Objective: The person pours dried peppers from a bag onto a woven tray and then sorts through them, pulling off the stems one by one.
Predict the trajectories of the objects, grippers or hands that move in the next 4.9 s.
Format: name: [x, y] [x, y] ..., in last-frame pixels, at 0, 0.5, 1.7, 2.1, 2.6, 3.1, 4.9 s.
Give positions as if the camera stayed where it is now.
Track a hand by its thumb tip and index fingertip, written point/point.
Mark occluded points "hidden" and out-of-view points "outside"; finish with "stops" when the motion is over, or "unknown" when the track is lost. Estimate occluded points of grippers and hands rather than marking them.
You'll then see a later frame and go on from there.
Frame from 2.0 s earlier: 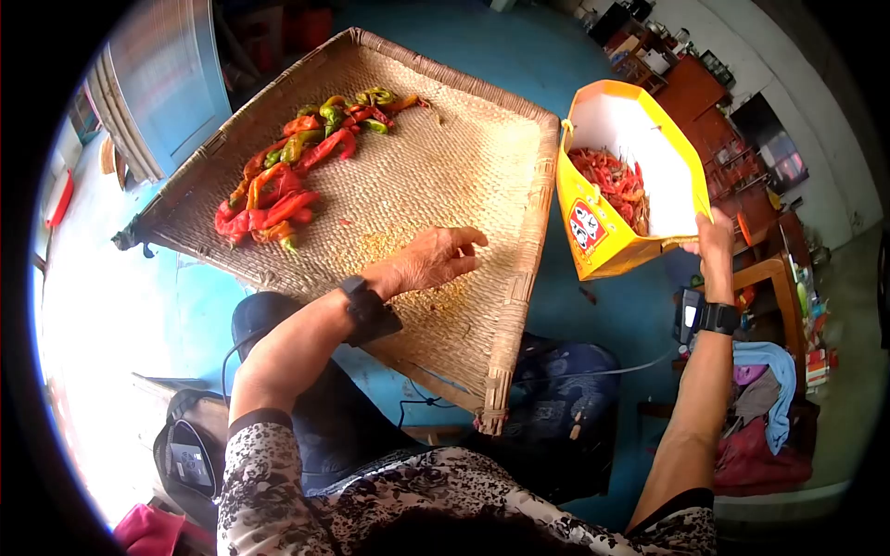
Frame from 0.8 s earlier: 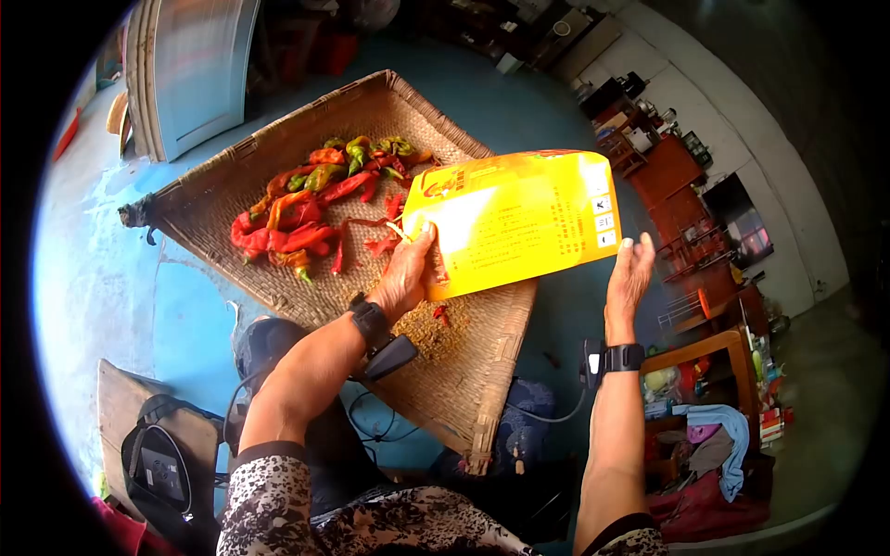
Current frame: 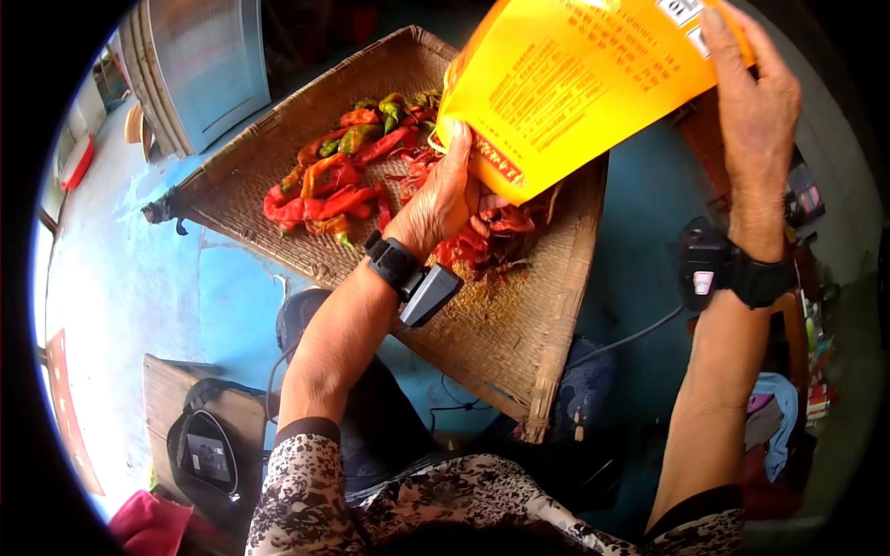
yellow paper bag: [584, 83] [630, 142] [610, 270] [576, 289] [582, 307] [582, 307] [601, 304]
pile of dried red peppers: [473, 222] [477, 215] [545, 229] [509, 217] hidden hidden [506, 219]
left hand: [459, 118]/[501, 128] [545, 170]/[556, 171] [587, 234]/[616, 216] [487, 202]/[513, 177] unknown
right hand: [712, 20]/[714, 3] [790, 186]/[787, 160] [651, 314]/[659, 310] [610, 330]/[610, 327] [580, 369]/[579, 373] [543, 373]/[543, 376] [578, 333]/[582, 322]

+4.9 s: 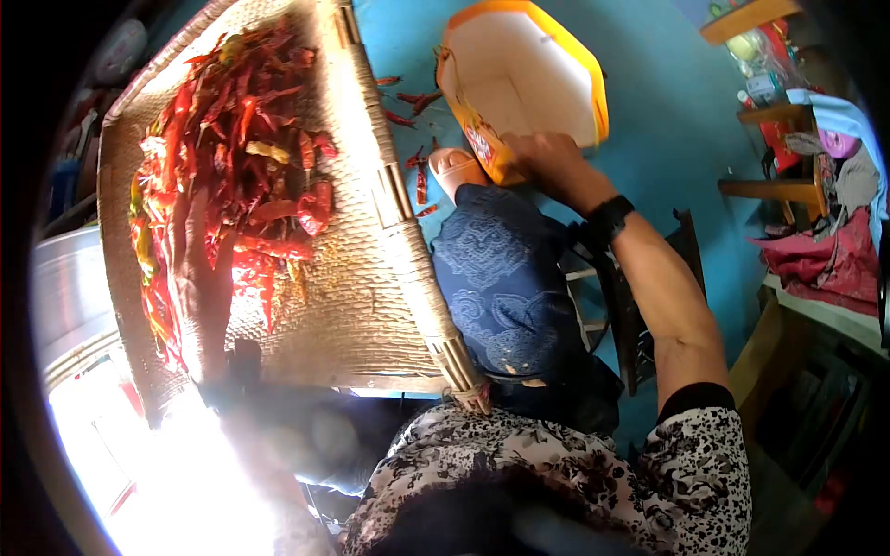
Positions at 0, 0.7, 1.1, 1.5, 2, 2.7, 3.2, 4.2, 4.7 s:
yellow paper bag: [521, 90] [160, 391] stops
pile of dried red peppers: [243, 174] [190, 193] [173, 206] [171, 211] [183, 214] stops
left hand: [222, 233]/[199, 187] [194, 252]/[190, 232] [165, 288]/[150, 253] [173, 287]/[156, 251] [121, 282]/[112, 274] [116, 284]/[116, 274] [169, 250]/[142, 236] [130, 269]/[125, 252] [132, 259]/[125, 245]
right hand: [514, 157]/[507, 137] [181, 176]/[156, 159] [215, 157]/[179, 160] [227, 225]/[194, 228] [168, 27]/[198, 10] [180, 261]/[171, 237] outside [216, 3]/[221, 4] [205, 141]/[197, 114]

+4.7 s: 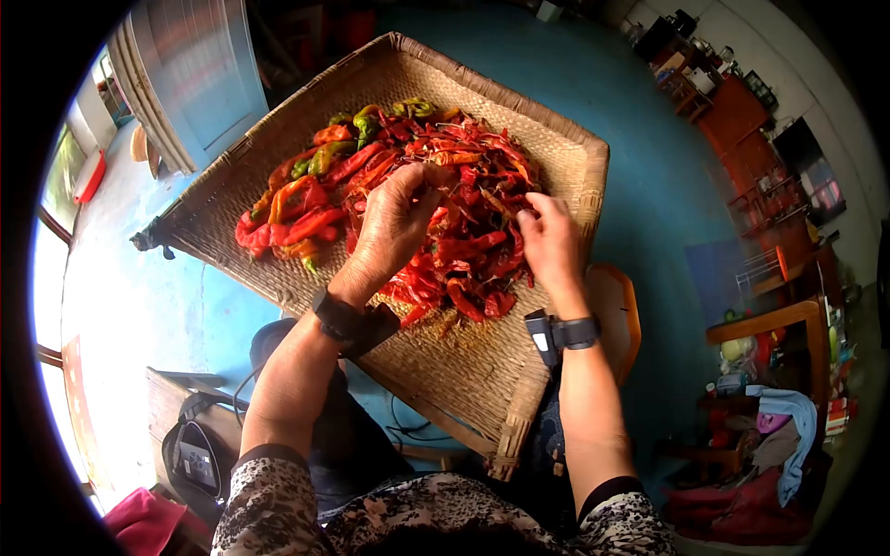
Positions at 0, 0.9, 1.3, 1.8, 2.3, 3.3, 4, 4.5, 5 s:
dried orange-red pepper: hidden hidden [474, 225] [671, 232] hidden hidden hidden hidden hidden
dried red pepper: hidden hidden hidden hidden hidden hidden hidden [484, 230] [649, 227]
left hand: [439, 188]/[445, 175] [453, 205]/[461, 189] [460, 218]/[472, 206] [445, 246]/[448, 235] [467, 247]/[466, 228] [467, 218]/[474, 203] [451, 189]/[452, 176] [475, 207]/[481, 192] [447, 232]/[468, 217]
right hand: [519, 209]/[528, 190] [638, 210]/[626, 212] [477, 234]/[481, 236] [667, 234]/[657, 237] [488, 254]/[490, 240] [579, 195]/[576, 181] [661, 232]/[648, 229] [483, 241]/[486, 225] [674, 223]/[660, 226]

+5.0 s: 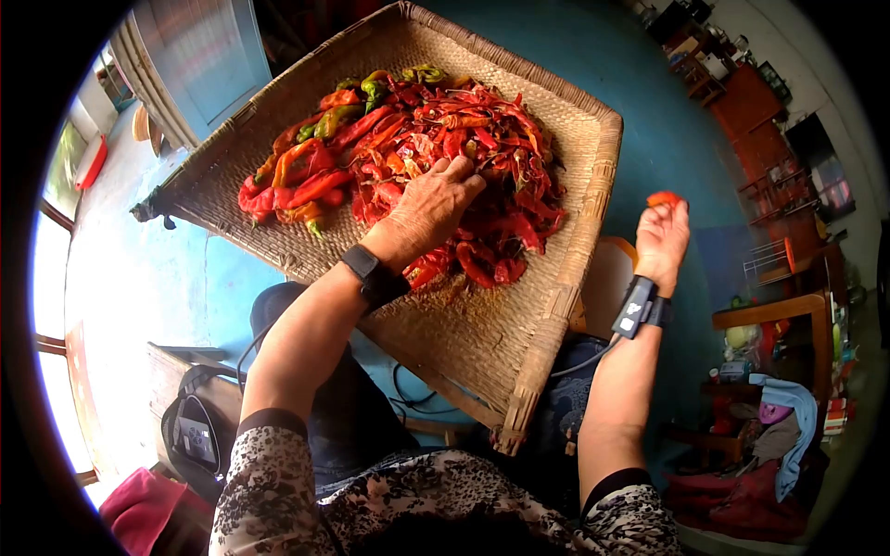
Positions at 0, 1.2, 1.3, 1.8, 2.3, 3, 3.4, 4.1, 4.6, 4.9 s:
pile of dried red peppers: [470, 183] [470, 183] [470, 183] [470, 183] [470, 183] [470, 183] [458, 174] [434, 190] [451, 195] [451, 195]
dried red pepper: hidden [646, 174] [682, 198] hidden hidden hidden hidden hidden hidden hidden
dried red pepper: hidden hidden hidden hidden [506, 179] [622, 177] hidden hidden hidden hidden
left hand: [457, 194]/[480, 180] [492, 205]/[502, 195] [498, 230]/[512, 214] [486, 202]/[487, 191] [486, 193]/[483, 188] [484, 175]/[483, 168] [455, 203]/[466, 164] [407, 195]/[413, 171] [435, 176]/[428, 171] [496, 178]/[490, 164]
right hand: [688, 198]/[675, 199] [649, 181]/[642, 179] [684, 197]/[673, 193] [683, 198]/[681, 201] [702, 240]/[693, 210] [648, 170]/[635, 176] [601, 153]/[588, 156] [462, 159]/[459, 132] [520, 179]/[523, 166] [509, 196]/[513, 166]

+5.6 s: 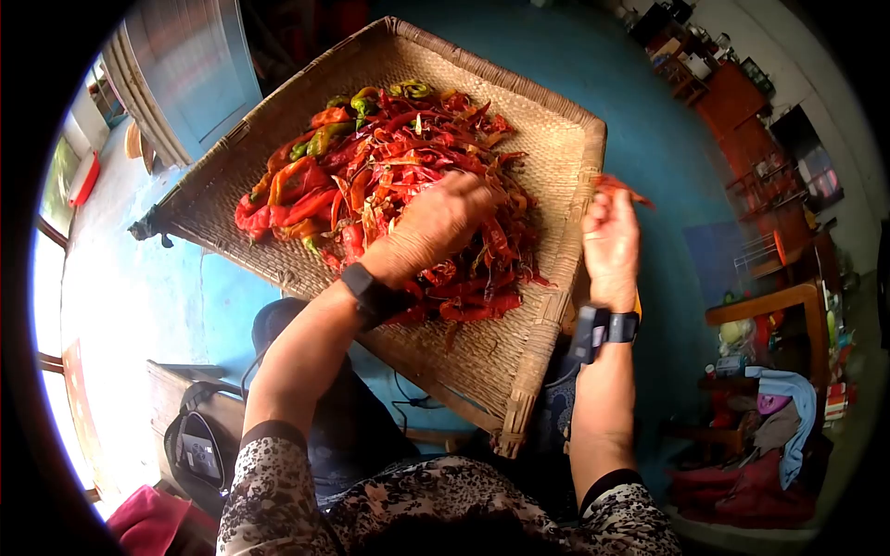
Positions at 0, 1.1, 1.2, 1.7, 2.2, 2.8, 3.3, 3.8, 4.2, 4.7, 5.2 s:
dried red pepper: hidden [551, 219] [620, 202] hidden hidden hidden hidden hidden hidden hidden hidden
left hand: [471, 213]/[493, 195] [475, 192]/[483, 166] [452, 190]/[457, 163] [465, 187]/[464, 181] [481, 194]/[489, 178] [470, 180]/[477, 176] [479, 191]/[484, 171] [478, 228]/[492, 217] [491, 215]/[493, 208] [462, 254]/[483, 237] [475, 214]/[474, 206]
right hand: [626, 186]/[610, 182] [562, 197]/[555, 211] [630, 196]/[616, 201] [591, 192]/[580, 183] [484, 220]/[497, 208] [609, 223]/[622, 214] [532, 200]/[539, 200] [633, 223]/[641, 214] [496, 232]/[493, 211] [634, 230]/[641, 228] [503, 224]/[496, 193]

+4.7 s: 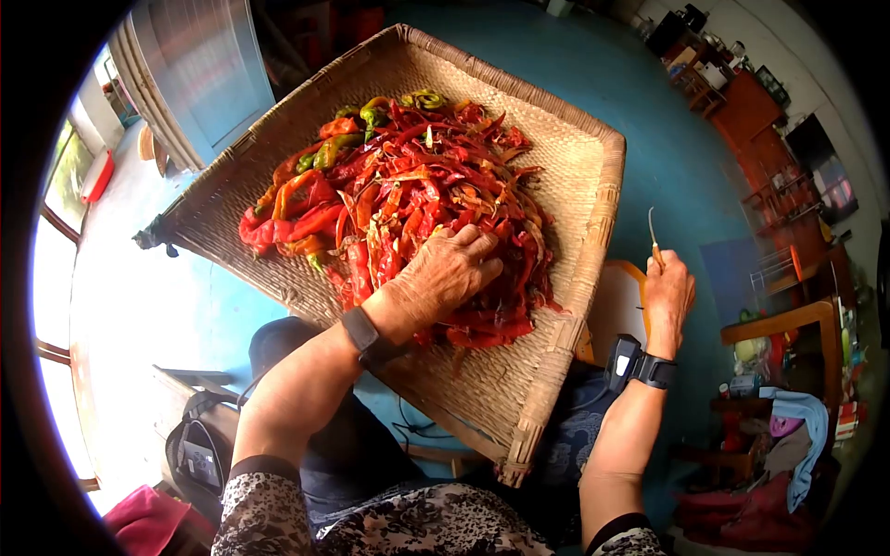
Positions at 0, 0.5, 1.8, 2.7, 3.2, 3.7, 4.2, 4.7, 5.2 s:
dried red pepper: hidden hidden hidden hidden hidden hidden hidden [511, 243] [620, 206]
left hand: [472, 277]/[494, 260] [485, 238]/[484, 229] [465, 205]/[464, 208] [488, 218]/[494, 210] [490, 277]/[512, 259] [488, 294]/[500, 283] [459, 189]/[457, 200] [511, 248]/[509, 245] [471, 223]/[472, 205]
right hand: [653, 253]/[661, 250] [515, 248]/[508, 215] [588, 229]/[584, 211] [574, 240]/[577, 222] [629, 225]/[636, 232] [542, 259]/[548, 245] [587, 226]/[591, 222] [565, 259]/[569, 237] [611, 217]/[617, 221]

